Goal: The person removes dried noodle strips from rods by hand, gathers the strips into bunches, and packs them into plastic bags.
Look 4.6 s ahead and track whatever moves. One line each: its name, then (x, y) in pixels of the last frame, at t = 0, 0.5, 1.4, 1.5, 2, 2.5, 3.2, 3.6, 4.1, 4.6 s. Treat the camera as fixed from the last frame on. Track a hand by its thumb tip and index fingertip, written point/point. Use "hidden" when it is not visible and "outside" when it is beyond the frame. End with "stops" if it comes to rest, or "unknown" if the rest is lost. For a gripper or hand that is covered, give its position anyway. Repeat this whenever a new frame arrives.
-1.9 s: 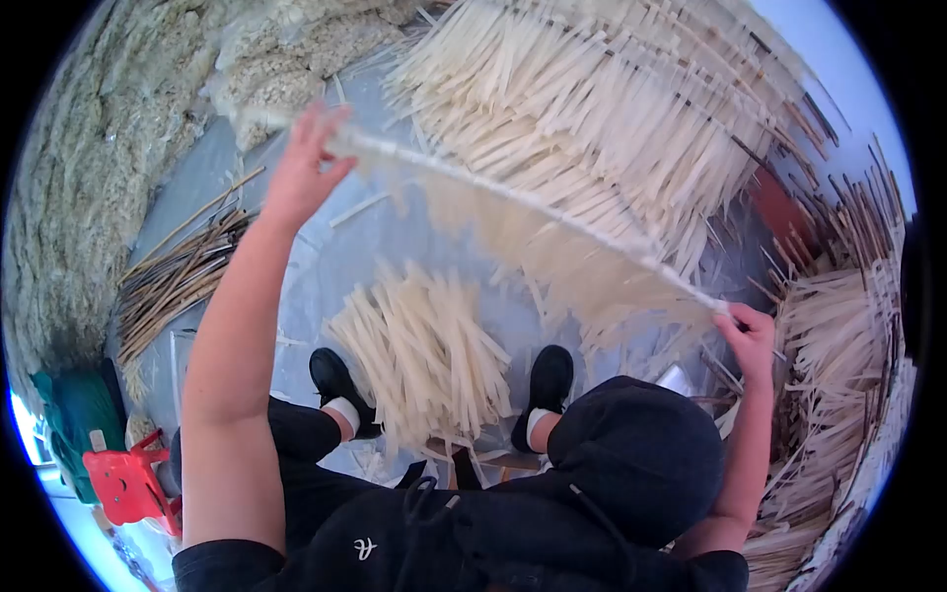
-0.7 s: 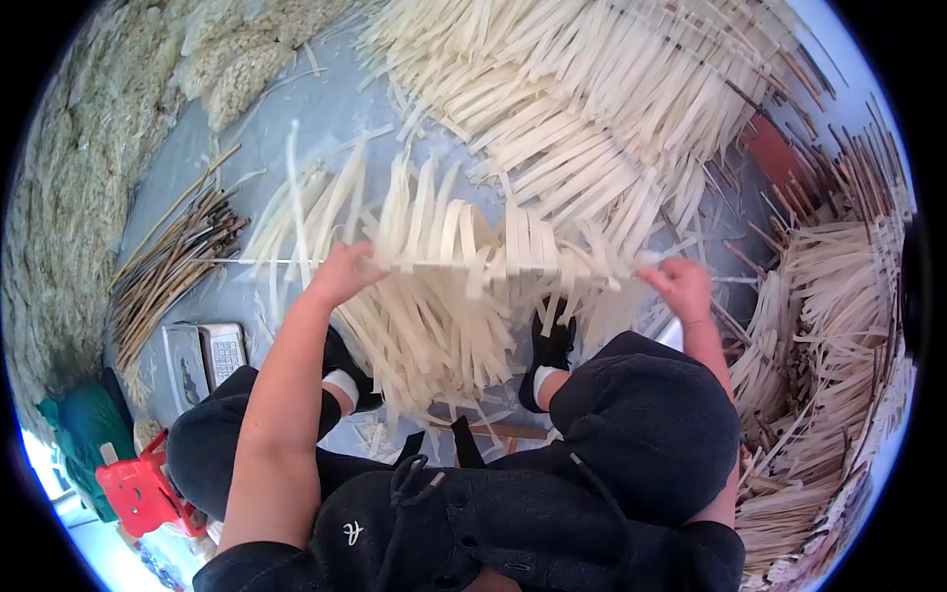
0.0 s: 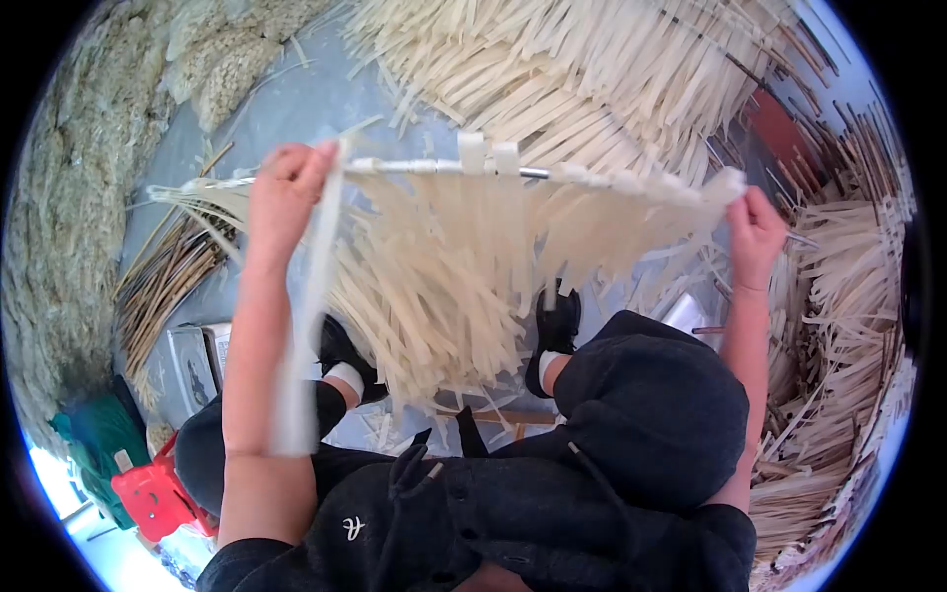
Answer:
metal rod: (511, 170) (491, 180) (368, 243) (363, 246) (439, 179) (453, 184) (492, 196) (466, 188) (497, 225) (433, 225)
row of dried noodle strips: (503, 222) (491, 222) (412, 281) (399, 293) (437, 239) (432, 228) (420, 227) (408, 226) (395, 274) (354, 241)
left hand: (330, 145)/(320, 174) (355, 146)/(347, 192) (229, 237)/(229, 284) (199, 240)/(197, 284) (406, 200)/(407, 196) (573, 259)/(580, 225) (539, 220)/(534, 212) (531, 219)/(530, 213) (473, 235)/(482, 227) (461, 232)/(470, 216)
right hand: (729, 196)/(732, 198) (710, 199)/(713, 196) (648, 244)/(638, 216) (637, 259)/(623, 230) (588, 240)/(589, 217) (575, 244)/(572, 234) (588, 241)/(591, 238) (582, 240)/(585, 252) (562, 240)/(563, 265) (517, 277)/(530, 294)

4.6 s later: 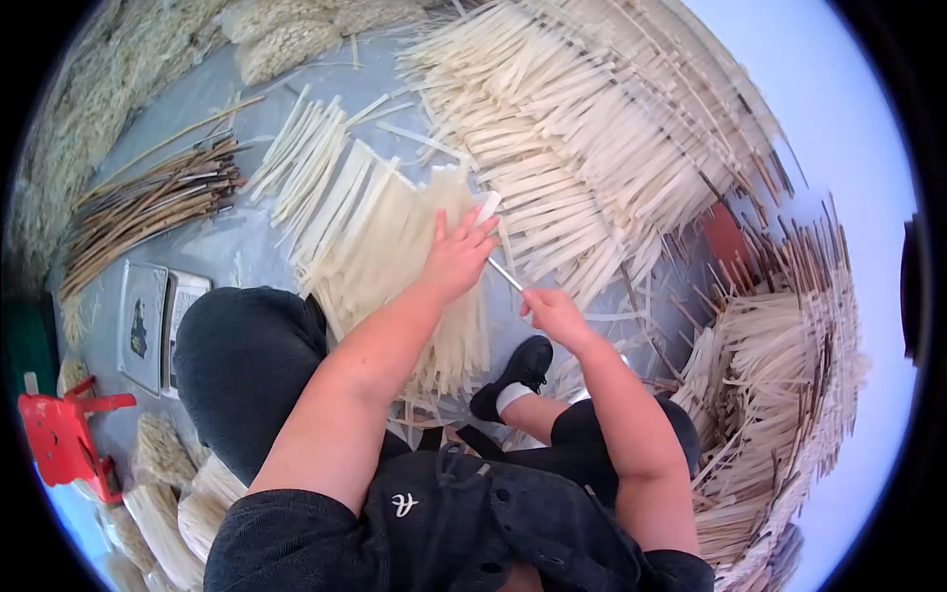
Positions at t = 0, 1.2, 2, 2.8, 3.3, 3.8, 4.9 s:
row of dried noodle strips: (392, 229) (408, 236) (422, 250) (436, 239) (435, 242) (429, 240) (418, 232)
left hand: (482, 250)/(492, 240) (441, 277)/(430, 256) (418, 242)/(403, 241) (424, 229)/(409, 223) (391, 218)/(384, 214) (385, 193)/(380, 190) (368, 173)/(358, 149)
right hand: (523, 292)/(525, 310) (541, 309)/(542, 329) (543, 312)/(542, 332) (539, 319)/(539, 340) (540, 318)/(541, 343) (543, 321)/(537, 342) (535, 301)/(535, 301)

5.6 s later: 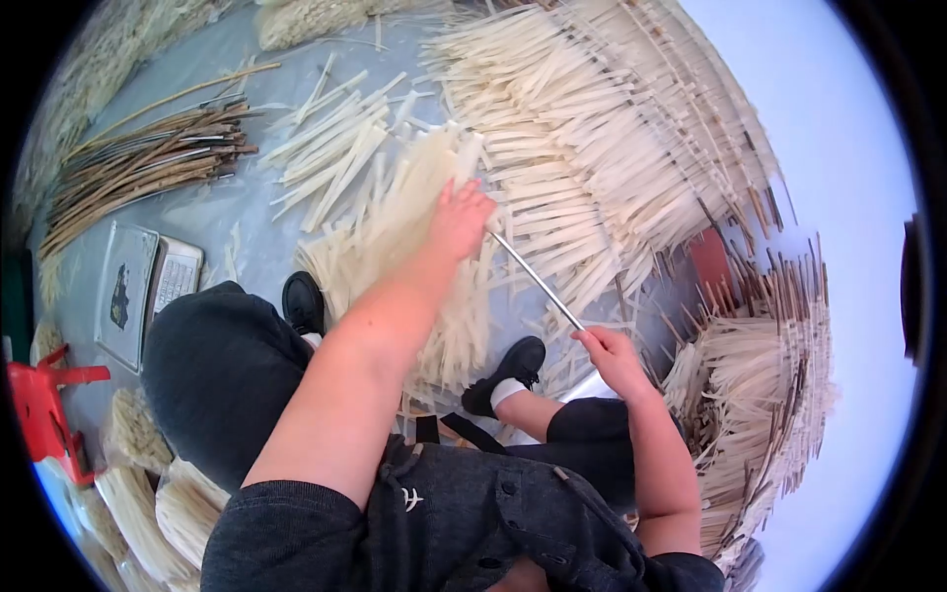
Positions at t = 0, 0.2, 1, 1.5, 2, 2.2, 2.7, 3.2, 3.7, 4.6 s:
metal rod: (500, 240) (529, 275) (547, 298) (574, 333) (625, 367) (639, 374) (728, 267) (350, 169) (204, 162) (212, 104)
row of dried noodle strips: (407, 200) (400, 195) (408, 199) (405, 207) (412, 217) (412, 214) (406, 226) stops
left hand: (478, 227)/(493, 205) (472, 220)/(483, 205) (500, 242)/(517, 197) (471, 221)/(486, 212) (491, 236)/(500, 232) (489, 241)/(501, 238) (605, 285)/(603, 231) (161, 66)/(174, 61) (214, 155)/(210, 153) (232, 101)/(235, 104)
right hand: (583, 333)/(575, 336) (622, 398)/(620, 393) (560, 326)/(563, 317) (621, 403)/(621, 390) (736, 494)/(728, 485) (756, 516)/(751, 511) (764, 436)/(764, 411) (583, 346)/(578, 324) (347, 193)/(353, 181) (506, 264)/(502, 268)

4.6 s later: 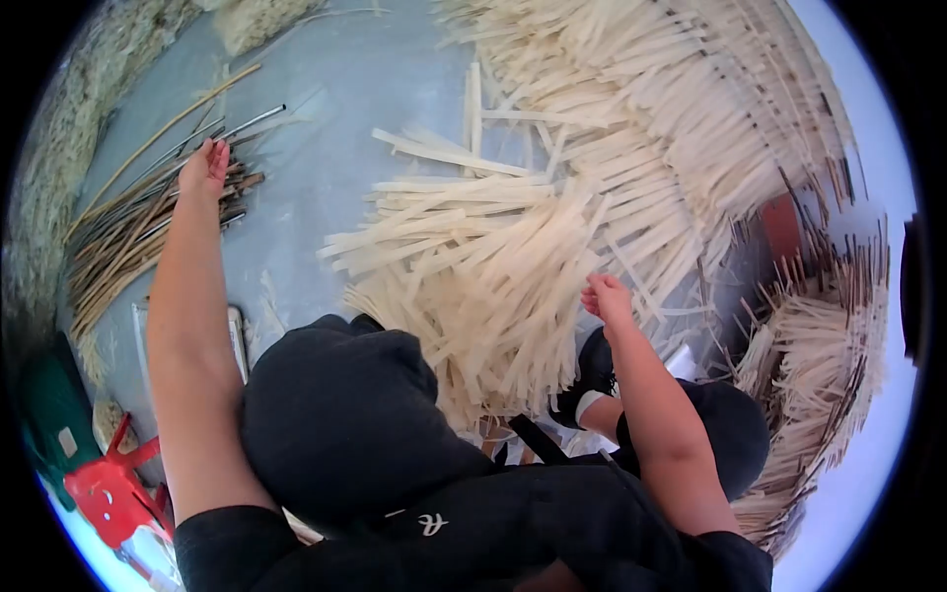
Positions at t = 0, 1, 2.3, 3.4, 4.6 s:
row of dried noodle strips: (481, 237) (520, 244) (556, 337) (499, 307) hidden
left hand: (208, 143)/(214, 144) (506, 221)/(496, 182) (542, 295)/(520, 276) (416, 265)/(399, 273) (401, 262)/(419, 268)
right hand: (590, 277)/(586, 280) (549, 234)/(553, 243) (573, 303)/(565, 265) (484, 206)/(495, 185) (486, 163)/(473, 135)

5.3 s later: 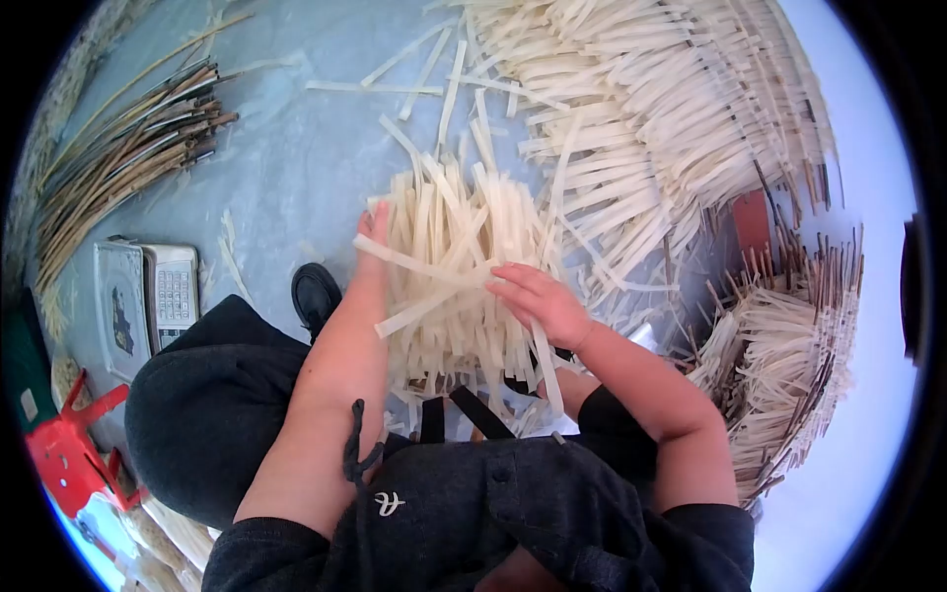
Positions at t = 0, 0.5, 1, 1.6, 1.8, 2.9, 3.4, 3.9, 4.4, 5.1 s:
left hand: (377, 205)/(371, 210) (379, 203)/(383, 206) (371, 192)/(394, 206) (410, 214)/(386, 229) (351, 186)/(332, 201) (436, 157)/(412, 118) (389, 136)/(381, 137) (423, 163)/(418, 169) (342, 168)/(339, 174) (405, 118)/(398, 117)
right hand: (511, 306)/(490, 284) (456, 290)/(442, 257) (465, 254)/(470, 218) (483, 192)/(483, 183) (484, 131)/(494, 129) (441, 167)/(455, 142) (466, 138)/(490, 127) (561, 25)/(551, 35) (466, 150)/(480, 161) (452, 106)/(473, 82)

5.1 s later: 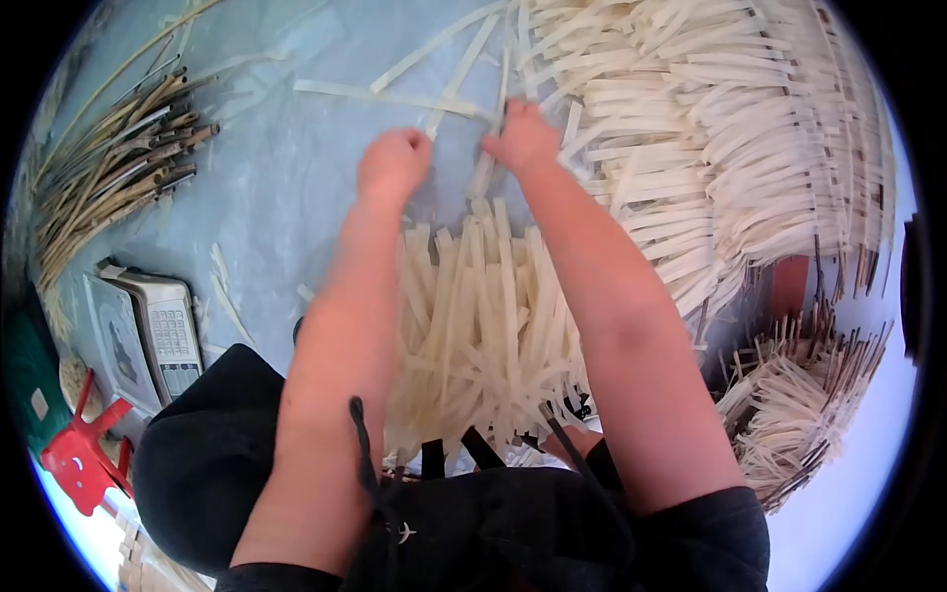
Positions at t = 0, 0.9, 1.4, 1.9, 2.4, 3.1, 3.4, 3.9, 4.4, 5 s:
bunch of dried noodle strips: (481, 333) (481, 333) (479, 335) (506, 302) (546, 309) (610, 498) stops
clear plastic bag: hidden hidden hidden hidden hidden (619, 490) (619, 490) (599, 502) (647, 571) outside
left hand: (428, 151)/(420, 144) (440, 211)/(429, 198) (437, 341)/(386, 311) (467, 290)/(439, 265) (494, 310)/(470, 293) (593, 506)/(607, 394) outside (649, 571)/(676, 517) outside/(663, 586) outside
right hand: (493, 131)/(524, 98) (591, 328)/(579, 319) (554, 315)/(593, 285) (525, 271)/(554, 202) (606, 275)/(631, 219) (561, 485)/(557, 481) (553, 500)/(579, 497) (584, 525)/(579, 523) outside outside

